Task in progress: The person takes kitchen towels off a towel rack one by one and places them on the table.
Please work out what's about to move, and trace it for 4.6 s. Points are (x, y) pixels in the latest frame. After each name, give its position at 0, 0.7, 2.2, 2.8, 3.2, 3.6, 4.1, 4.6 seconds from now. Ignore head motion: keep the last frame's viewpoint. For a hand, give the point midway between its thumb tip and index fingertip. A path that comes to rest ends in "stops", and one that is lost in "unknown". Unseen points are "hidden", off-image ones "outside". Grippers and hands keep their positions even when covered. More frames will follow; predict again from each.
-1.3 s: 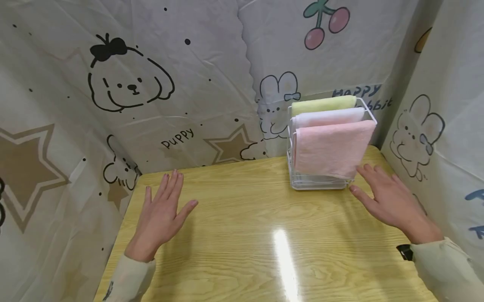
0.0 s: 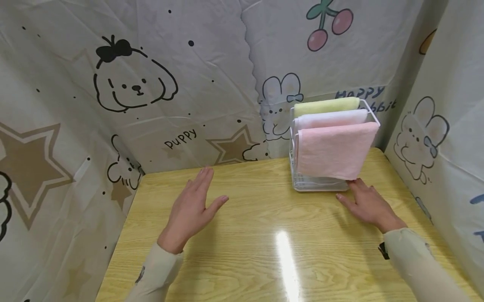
pink towel: (334, 152) (334, 152) (338, 154) (338, 153) (337, 146) (337, 135) (339, 122) (344, 109)
left hand: (219, 183) (255, 161) (335, 134) (335, 131) (337, 122) (338, 108) (339, 92) (341, 78)

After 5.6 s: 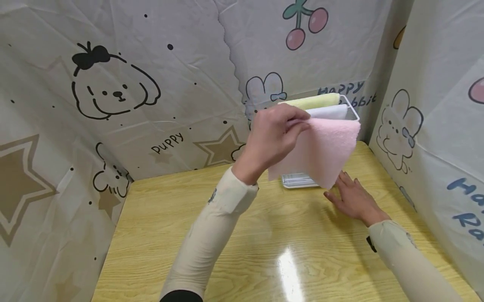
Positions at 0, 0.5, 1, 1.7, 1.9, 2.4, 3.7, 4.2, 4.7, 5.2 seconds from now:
pink towel: (318, 151) (310, 169) (303, 181) (304, 186) (305, 187) (311, 194) (302, 224) stops
left hand: (307, 122) (300, 146) (294, 161) (297, 170) (297, 172) (298, 188) (301, 250) (302, 250) (310, 227) (316, 186)

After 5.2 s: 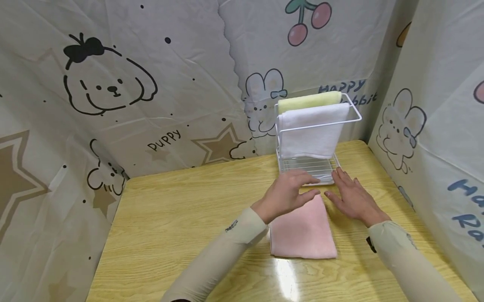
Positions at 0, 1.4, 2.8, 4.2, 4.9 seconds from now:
white towel: (311, 133) (315, 134) (314, 112) (287, 101) (255, 136)
left hand: (316, 186) (314, 111) (305, 90) (268, 72) (232, 112)

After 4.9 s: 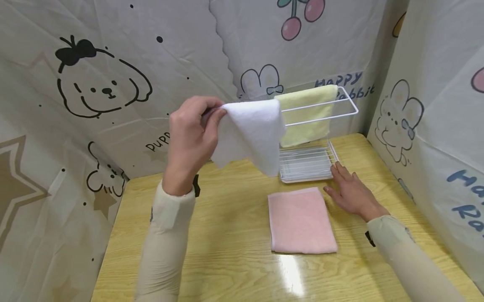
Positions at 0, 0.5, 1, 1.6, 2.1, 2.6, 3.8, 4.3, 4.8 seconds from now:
white towel: (249, 133) (240, 170) (239, 187) (241, 195) (243, 211) (244, 224) (250, 231) stops
left hand: (225, 110) (223, 150) (227, 172) (228, 186) (230, 213) (240, 245) (245, 234) (253, 186) (275, 134)

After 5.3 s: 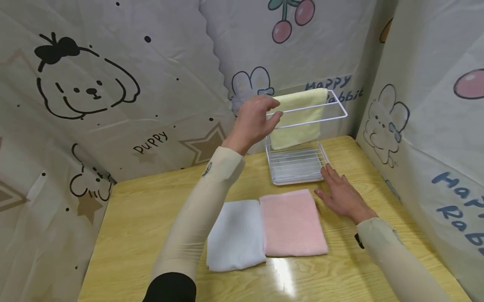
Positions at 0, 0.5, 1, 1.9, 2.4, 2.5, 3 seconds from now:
yellow towel: (297, 119) (297, 119) (298, 119) (297, 112) (297, 94) (296, 89) (292, 68)
left hand: (278, 110) (290, 98) (289, 100) (289, 91) (284, 71) (284, 65) (275, 38)

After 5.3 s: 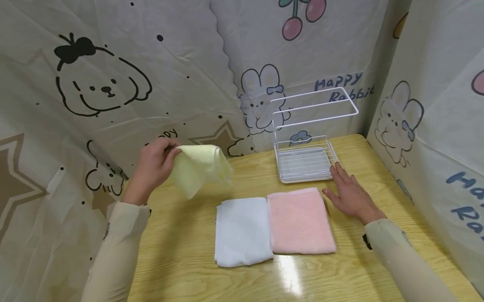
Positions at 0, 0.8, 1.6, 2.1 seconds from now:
yellow towel: (200, 167) (185, 189) (184, 199) (189, 212)
left hand: (181, 149) (171, 174) (170, 188) (173, 210)

